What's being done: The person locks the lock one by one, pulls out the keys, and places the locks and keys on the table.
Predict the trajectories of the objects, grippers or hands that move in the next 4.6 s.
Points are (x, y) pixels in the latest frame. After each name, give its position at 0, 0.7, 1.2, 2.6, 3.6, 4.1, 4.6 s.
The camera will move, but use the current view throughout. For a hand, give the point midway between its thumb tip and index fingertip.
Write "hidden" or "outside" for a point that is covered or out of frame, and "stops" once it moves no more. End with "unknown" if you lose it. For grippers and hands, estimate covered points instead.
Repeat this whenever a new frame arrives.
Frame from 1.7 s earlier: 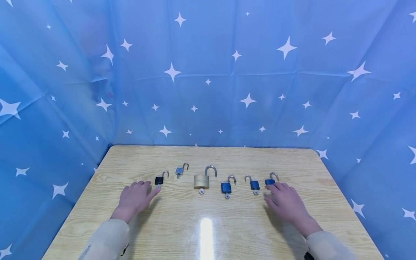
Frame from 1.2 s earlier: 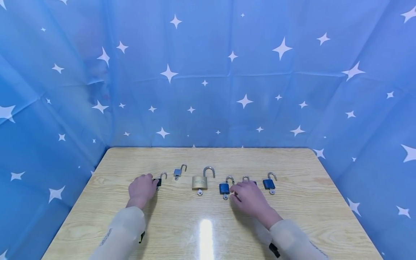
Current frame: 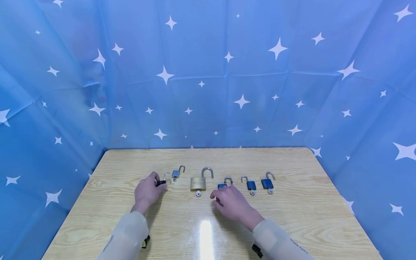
small black padlock: (161, 182) (191, 192) (205, 197) (212, 198) (211, 199) (204, 193) (205, 192)
small silver key: hidden (192, 202) (204, 208) (212, 208) (210, 209) (206, 201) (207, 201)
left hand: (168, 184) (199, 195) (212, 200) (221, 202) (219, 201) (211, 194) (212, 194)
right hand: (217, 201) (220, 193) (218, 190) unknown

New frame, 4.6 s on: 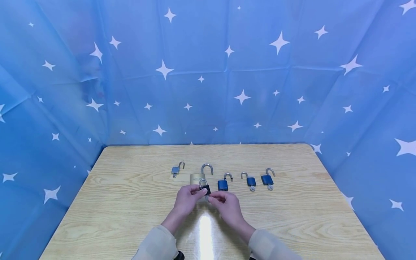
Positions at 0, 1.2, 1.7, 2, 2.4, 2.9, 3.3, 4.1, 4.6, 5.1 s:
small black padlock: (205, 189) (206, 191) (206, 191) (205, 191) (205, 191) (206, 193) (205, 190) (190, 195) (182, 198) (180, 199)
small silver key: (207, 198) (207, 199) (207, 200) (207, 200) (207, 201) (208, 204) (208, 205) (204, 211) (199, 213) (196, 213)
left hand: (212, 191) (211, 192) (212, 191) (211, 192) (211, 193) (213, 194) (211, 193) (197, 196) (188, 201) (185, 200)
right hand: (213, 198) (212, 200) (212, 201) (212, 201) (212, 202) (213, 207) (213, 210) (209, 216) (204, 218) (201, 220)

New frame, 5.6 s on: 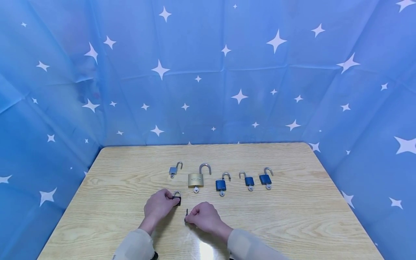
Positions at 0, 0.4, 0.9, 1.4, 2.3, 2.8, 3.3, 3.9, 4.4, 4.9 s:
small silver key: (187, 214) (180, 214) (176, 214) (174, 214) stops
left hand: (180, 200) (175, 194) (170, 191) (171, 191) (173, 180) (175, 171) (179, 173) (181, 174) (180, 176) (180, 172)
right hand: (193, 222) (186, 220) (182, 218) (181, 218) (199, 209) (223, 199) (231, 197) stops

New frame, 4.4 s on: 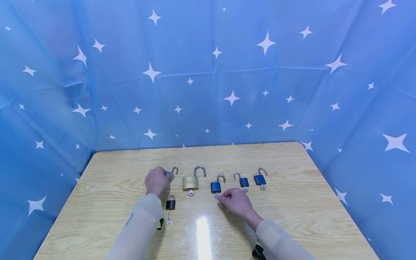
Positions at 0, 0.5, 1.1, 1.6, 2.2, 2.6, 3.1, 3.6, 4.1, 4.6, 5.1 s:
small silver padlock: (170, 174) (169, 174) (186, 183) (200, 192) (205, 194) (206, 197) (206, 196) (205, 195) (203, 193) stops
small silver key: hidden hidden (184, 191) (196, 200) (203, 203) (206, 206) (206, 205) (204, 204) (203, 202) stops
left hand: (174, 178) (175, 175) (191, 182) (204, 191) (212, 196) (213, 198) (212, 196) (211, 196) (207, 192) stops
right hand: (224, 199) (225, 200) (221, 192) (214, 181) (214, 182) (213, 184) (211, 186) (210, 187) (211, 201) stops

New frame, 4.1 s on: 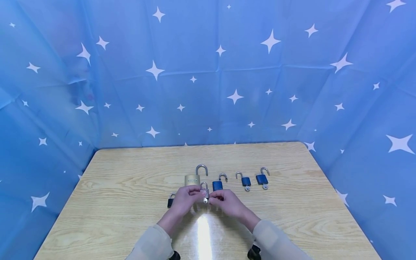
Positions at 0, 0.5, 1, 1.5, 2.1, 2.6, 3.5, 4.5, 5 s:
small silver padlock: (205, 192) (205, 191) (206, 191) (205, 192) (205, 194) (202, 192) (191, 193) (190, 205) (189, 204)
small silver key: (205, 201) (206, 199) (206, 199) (205, 199) (206, 202) (203, 205) (201, 210) (198, 214) (197, 215)
left hand: (209, 191) (210, 189) (210, 189) (210, 190) (209, 191) (207, 190) (195, 192) (193, 206) (191, 206)
right hand: (213, 200) (209, 202) (210, 200) (210, 199) (210, 204) (208, 210) (205, 215) (203, 219) (202, 219)

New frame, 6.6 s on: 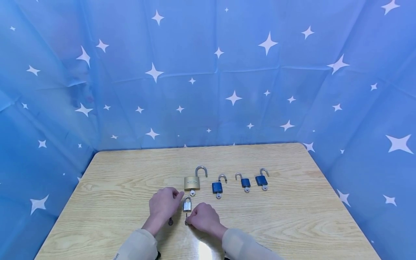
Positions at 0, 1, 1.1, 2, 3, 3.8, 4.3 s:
left hand: (187, 195) (187, 194) (188, 194) (192, 184) (197, 187) stops
right hand: (195, 224) (195, 223) (195, 223) (213, 209) (233, 198) stops

